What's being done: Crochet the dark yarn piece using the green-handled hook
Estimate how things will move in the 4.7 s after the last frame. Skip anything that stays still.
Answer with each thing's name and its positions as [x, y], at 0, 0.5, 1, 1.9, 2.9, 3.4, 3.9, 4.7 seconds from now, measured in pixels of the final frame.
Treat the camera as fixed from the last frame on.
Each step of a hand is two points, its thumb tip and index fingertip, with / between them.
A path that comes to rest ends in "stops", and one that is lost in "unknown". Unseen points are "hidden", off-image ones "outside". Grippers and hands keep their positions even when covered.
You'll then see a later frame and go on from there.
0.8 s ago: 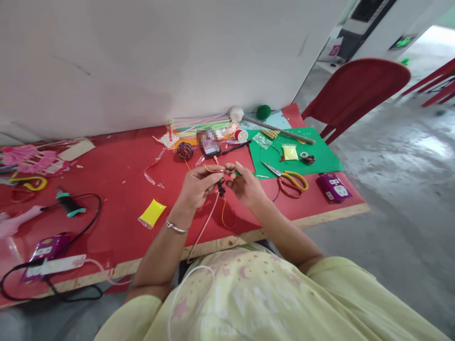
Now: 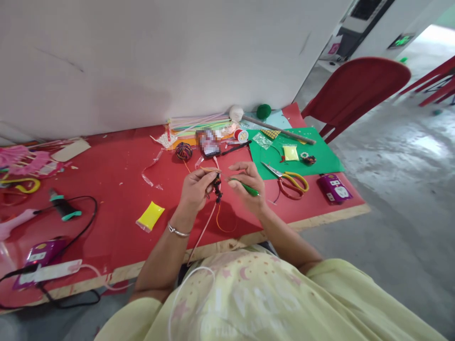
green-handled crochet hook: [249, 189] [256, 187] [247, 181] [249, 173] [255, 171] [253, 172] stops
right hand: [230, 181]/[226, 181] [237, 173]/[231, 180] [228, 174]/[227, 170] [224, 174]/[228, 170] [270, 154]/[244, 165] [258, 163]/[237, 169] [257, 163]/[236, 170] [256, 164]/[237, 175]

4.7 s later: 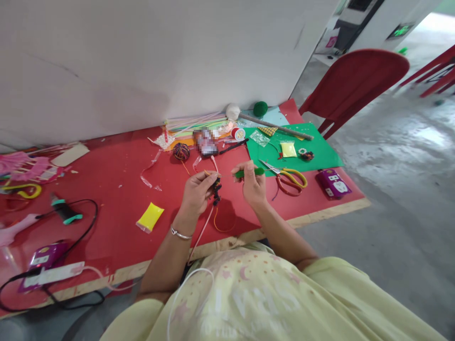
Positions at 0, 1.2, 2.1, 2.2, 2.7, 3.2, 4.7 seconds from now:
green-handled crochet hook: [247, 172] [239, 174] [233, 181] [234, 181] [241, 177] [223, 146] [209, 120]
dark crocheted yarn piece: [216, 190] [221, 189] [222, 187] [222, 185] [221, 176] [201, 148] [199, 153]
left hand: [218, 174]/[217, 175] [222, 179]/[217, 169] [215, 178]/[207, 159] [210, 176]/[206, 159] [214, 176]/[209, 154] [193, 147]/[186, 128] [191, 137]/[189, 134]
right hand: [250, 162]/[233, 174] [232, 170]/[227, 168] [227, 173]/[223, 185] [228, 174]/[224, 187] [236, 169]/[227, 180] [214, 135]/[206, 151] [200, 140]/[197, 142]

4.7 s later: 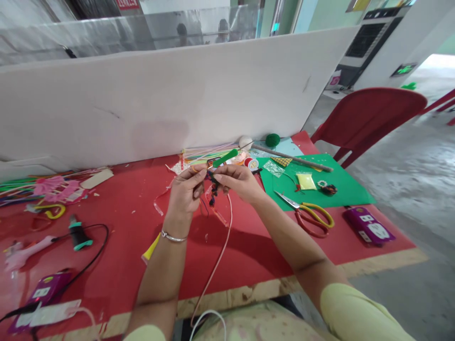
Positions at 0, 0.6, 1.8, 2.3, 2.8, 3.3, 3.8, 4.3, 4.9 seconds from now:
green-handled crochet hook: [225, 157] [228, 159] [235, 164] [241, 170] [235, 188] [241, 179] [241, 173] [237, 185] [244, 173]
dark crocheted yarn piece: [214, 188] [214, 187] [218, 188] [215, 187] [216, 179] [223, 191] [222, 190] [217, 177] [222, 194]
left hand: [207, 172]/[205, 169] [209, 173]/[206, 169] [210, 173]/[211, 167] [213, 174]/[208, 158] [215, 176]/[200, 154] [216, 180]/[209, 160] [218, 189]/[218, 168] [216, 181]/[207, 158] [215, 194]/[223, 179]
right hand: [216, 176]/[213, 176] [215, 175]/[214, 178] [214, 175]/[216, 177] [224, 164]/[221, 173] [220, 179]/[218, 180] [229, 166]/[221, 176] [225, 173]/[219, 181] [222, 174]/[220, 179] [225, 179]/[224, 187]

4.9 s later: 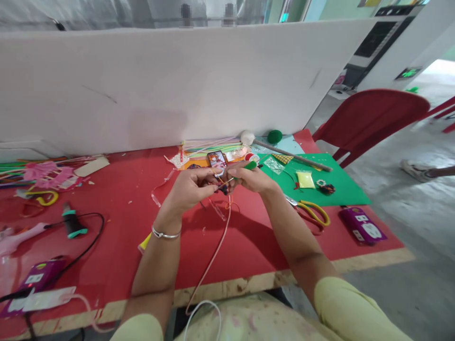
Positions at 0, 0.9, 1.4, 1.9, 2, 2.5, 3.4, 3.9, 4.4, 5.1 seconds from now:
green-handled crochet hook: [247, 168] [238, 188] [250, 174] [245, 169] [244, 170] [245, 178] [235, 192] [248, 178] [257, 174] [240, 189]
dark crocheted yarn piece: [224, 188] [212, 190] [219, 198] [221, 194] [220, 195] [223, 189] [220, 175] [212, 197] [209, 199] [215, 182]
left hand: [217, 187]/[226, 172] [214, 178]/[217, 165] [212, 184]/[217, 175] [217, 177]/[219, 167] [215, 174]/[217, 164] [220, 173]/[215, 156] [221, 171]/[215, 154] [213, 182]/[217, 166] [212, 185]/[219, 176] [220, 171]/[216, 157]
right hand: [228, 173]/[226, 181] [219, 186]/[217, 182] [227, 176]/[227, 190] [228, 165]/[224, 178] [227, 163]/[222, 176] [229, 168]/[220, 176] [220, 180]/[221, 176] [228, 180]/[222, 179] [234, 174]/[230, 183] [226, 179]/[220, 178]

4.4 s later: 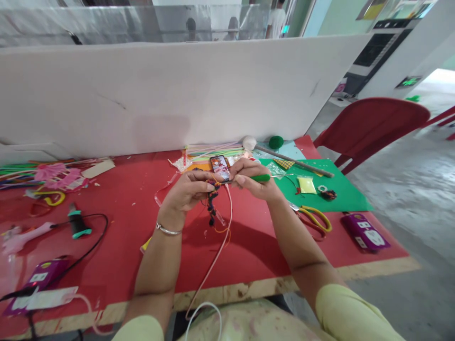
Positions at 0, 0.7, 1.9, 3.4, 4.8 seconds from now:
green-handled crochet hook: [258, 178] [242, 193] [256, 183] [251, 184] [248, 176]
dark crocheted yarn piece: [212, 202] [218, 186] [209, 201] [209, 197] [222, 187]
left hand: [215, 188]/[221, 180] [223, 175]/[219, 161] [213, 191]/[225, 177] [212, 181]/[215, 168] [224, 176]/[211, 152]
right hand: [236, 178]/[232, 187] [228, 183]/[222, 181] [236, 190]/[229, 188] [229, 189]/[224, 183] [231, 165]/[223, 177]

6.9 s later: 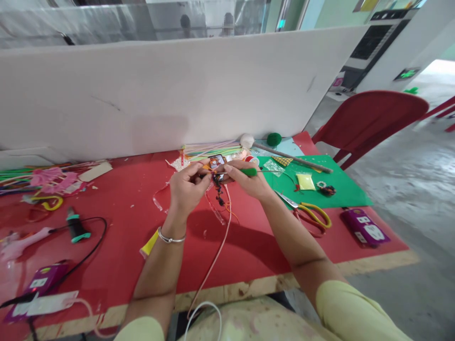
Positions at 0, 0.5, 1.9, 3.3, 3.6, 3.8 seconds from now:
green-handled crochet hook: [246, 171] [235, 189] [235, 187] [243, 174] [236, 188] [239, 187]
dark crocheted yarn piece: [219, 188] [211, 184] [215, 188] [215, 189] [216, 179] [216, 189]
right hand: [225, 166]/[219, 173] [218, 183]/[214, 181] [218, 182]/[214, 178] [226, 168]/[219, 177] [221, 176]/[216, 177] [223, 182]/[218, 178]

